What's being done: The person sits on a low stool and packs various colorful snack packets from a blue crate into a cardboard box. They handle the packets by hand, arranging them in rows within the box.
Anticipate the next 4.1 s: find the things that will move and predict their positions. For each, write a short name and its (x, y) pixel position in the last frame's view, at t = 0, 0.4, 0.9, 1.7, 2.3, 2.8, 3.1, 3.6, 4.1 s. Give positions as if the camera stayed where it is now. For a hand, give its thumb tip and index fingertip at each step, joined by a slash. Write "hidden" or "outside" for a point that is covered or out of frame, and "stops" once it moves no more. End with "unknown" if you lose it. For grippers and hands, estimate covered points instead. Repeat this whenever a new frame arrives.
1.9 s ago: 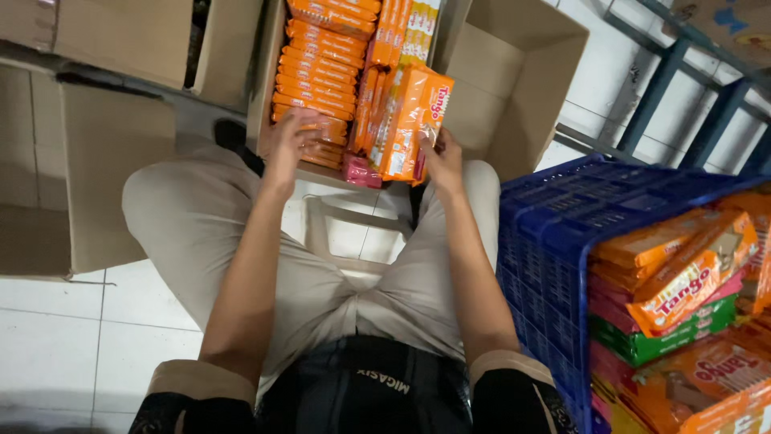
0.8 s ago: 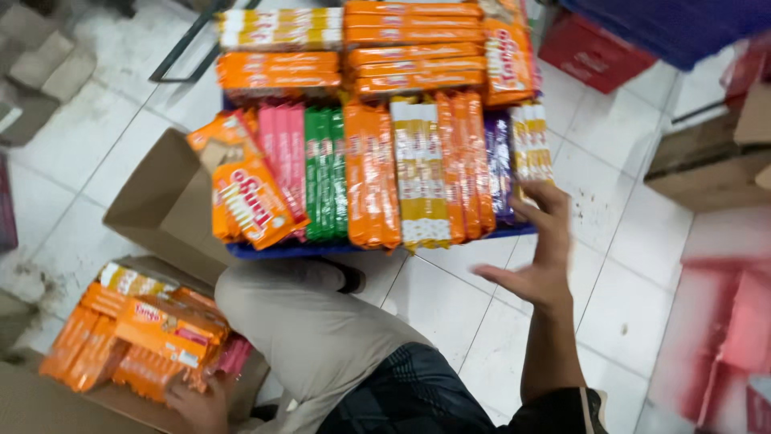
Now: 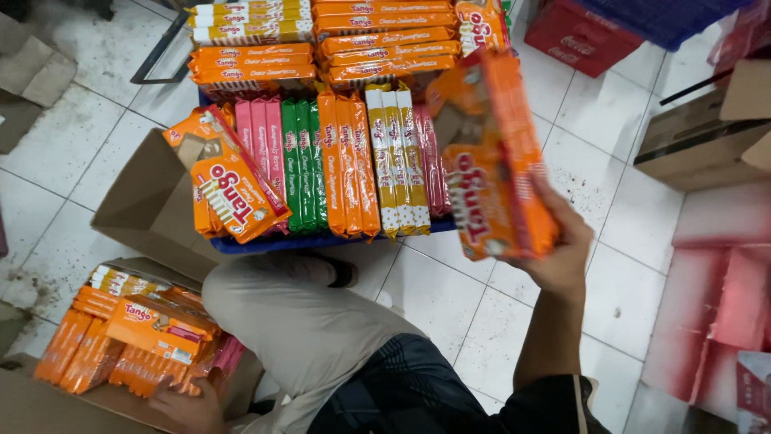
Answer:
orange Tango wafer bundle: (492, 154) (309, 251) (180, 420) outside (187, 393) (188, 394) (194, 391) (205, 380) (203, 383)
left hand: (193, 389)/(172, 385) (159, 385)/(138, 378) (173, 428)/(159, 421) (159, 419)/(127, 416) (125, 430)/outside (125, 425)/outside (131, 421)/(99, 432) (131, 420)/(104, 432) (141, 415)/(113, 426)
right hand: (503, 263)/(536, 186) (373, 239)/(361, 239) outside/(212, 398) outside (207, 395)/(179, 386) (194, 425)/(180, 394) (201, 417)/(180, 390) (213, 414)/(190, 392) (204, 415)/(193, 405)

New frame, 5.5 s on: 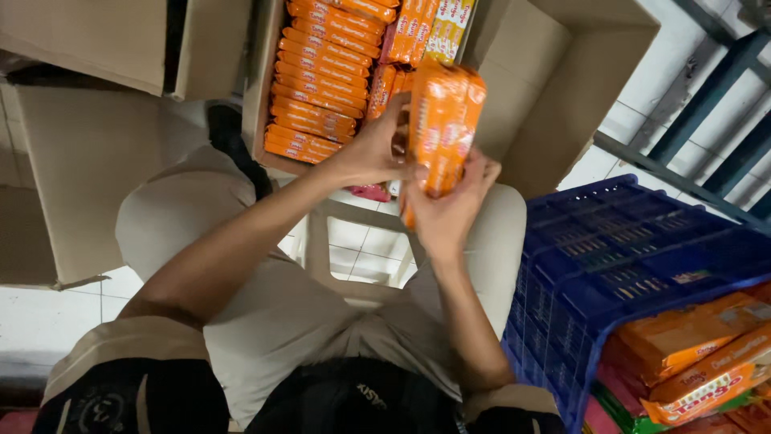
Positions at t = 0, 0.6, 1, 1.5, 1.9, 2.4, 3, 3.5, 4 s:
orange Tango wafer bundle: (442, 135) (334, 78) (337, 15) (312, 23) (324, 20) (321, 17) (326, 25) stops
left hand: (438, 184)/(426, 115) (307, 98)/(321, 49) (183, 2)/outside outside/(243, 10) (255, 3)/(265, 9) (270, 2)/(277, 11) (371, 92)/(359, 94) (378, 113)/(366, 110) (390, 160)/(374, 139)
right hand: (414, 185)/(458, 153) (366, 117)/(374, 97) (347, 71)/(361, 27) (324, 59)/outside (338, 50)/(345, 4) (328, 36)/outside (426, 155)/(432, 151) (426, 154)/(449, 170) (408, 146)/(426, 141)

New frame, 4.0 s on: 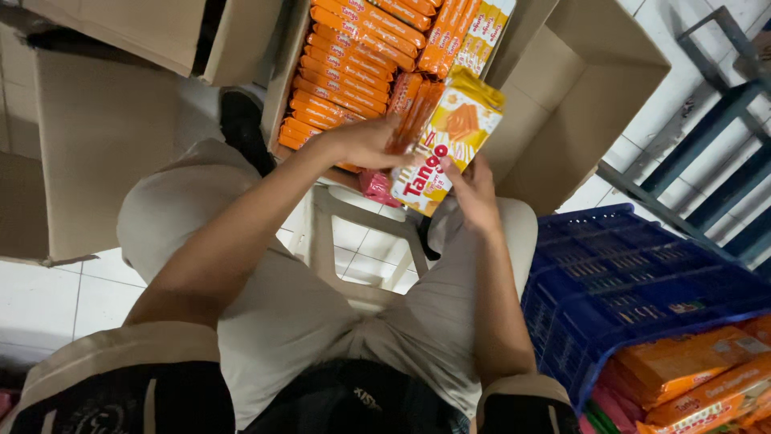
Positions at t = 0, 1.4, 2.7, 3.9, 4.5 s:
yellow-white Tango wafer bundle: (448, 142) (344, 60) (349, 55) stops
orange Tango wafer bundle: (419, 117) (419, 117) (430, 134) (357, 106) (321, 104)
left hand: (424, 169)/(406, 146) (351, 156)/(325, 121) (373, 163)/(362, 131) (343, 145)/(344, 93) (313, 140)/(295, 63)
right hand: (439, 157)/(453, 152) (348, 86)/(352, 40) (427, 142)/(455, 131) (393, 137)/(437, 112) (336, 138)/(342, 104)

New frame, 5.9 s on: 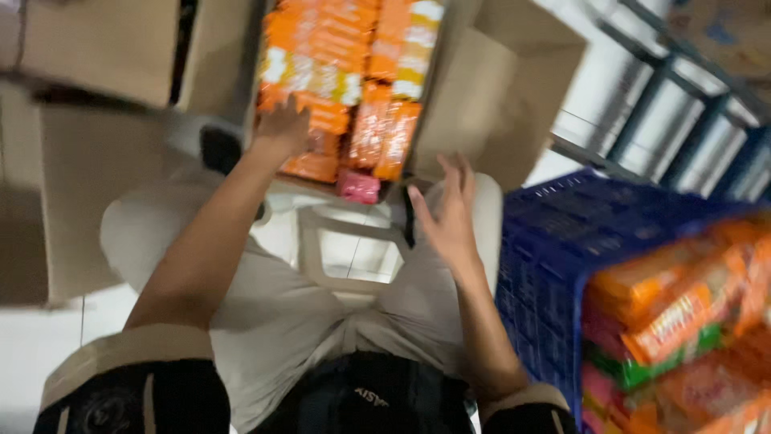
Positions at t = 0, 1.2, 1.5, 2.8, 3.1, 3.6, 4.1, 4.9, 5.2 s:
yellow-white Tango wafer bundle: hidden outside outside (698, 433) outside (500, 312) (388, 215) (381, 138) (376, 142)
left hand: (325, 143)/(311, 114) (329, 231)/(329, 197) (359, 235)/(370, 204) outside (534, 408)/(569, 364) (446, 358)/(470, 301) (377, 224)/(380, 209) (334, 181)/(357, 209) (351, 184)/(363, 210)
right hand: (411, 196)/(440, 161) (468, 347)/(479, 326) outside outside outside (481, 423)/(524, 367) (419, 240)/(407, 227) (398, 113)/(399, 118) (380, 119)/(395, 119)

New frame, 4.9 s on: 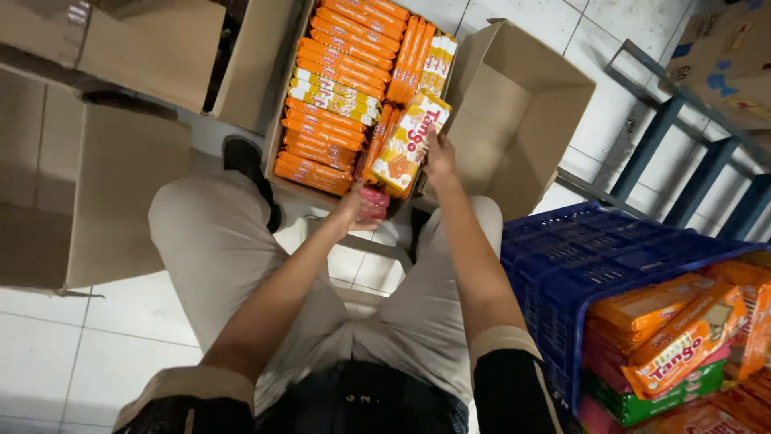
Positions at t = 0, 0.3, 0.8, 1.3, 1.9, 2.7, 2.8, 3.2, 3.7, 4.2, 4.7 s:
orange Tango wafer bundle: (711, 420) (711, 420) (711, 420) (711, 420) outside outside outside (547, 372) (399, 268) (340, 141) (341, 118)
left hand: (359, 177)/(376, 210) (374, 183)/(381, 210) (398, 219)/(404, 212) (391, 248)/(398, 221) (390, 254)/(407, 224) (392, 245)/(407, 236) (410, 243)/(419, 231) (493, 361)/(532, 309) (380, 283)/(377, 239) (338, 138)/(331, 111) (334, 103)/(317, 65)
right hand: (430, 120)/(429, 126) (411, 124)/(424, 127) (478, 190)/(473, 177) outside outside outside outside outside (455, 300)/(457, 267) (365, 185)/(405, 134) (344, 131)/(353, 105)

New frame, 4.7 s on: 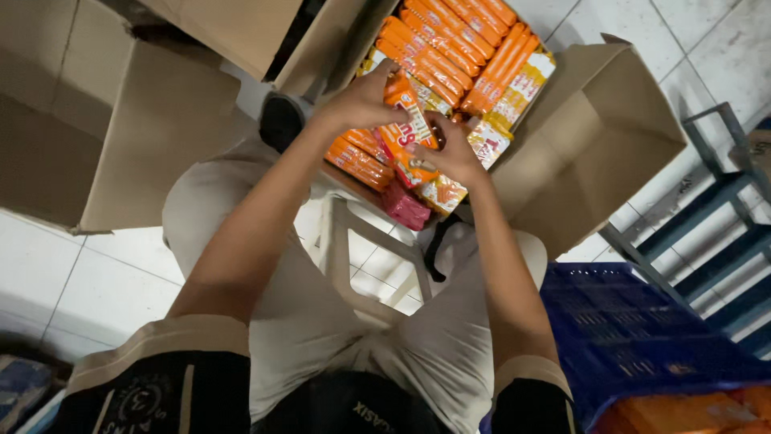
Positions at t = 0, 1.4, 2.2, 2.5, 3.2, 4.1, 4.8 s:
yellow-white Tango wafer bundle: (473, 160) (473, 160) (463, 159) (459, 152) (349, 169) (355, 178) (358, 174)
orange Tango wafer bundle: (406, 128) (377, 132) (374, 145) stops
left hand: (411, 126)/(401, 72) (371, 119)/(343, 84) (382, 124)/(357, 100) (384, 124)/(357, 97) (354, 84)/(320, 71) (364, 99)/(330, 82) (375, 110)/(341, 87)
right hand: (410, 153)/(425, 120) (377, 144)/(366, 117) (459, 158)/(467, 192) (460, 156)/(486, 161) (349, 189)/(355, 154) (352, 179)/(345, 154) (325, 211)/(354, 171)

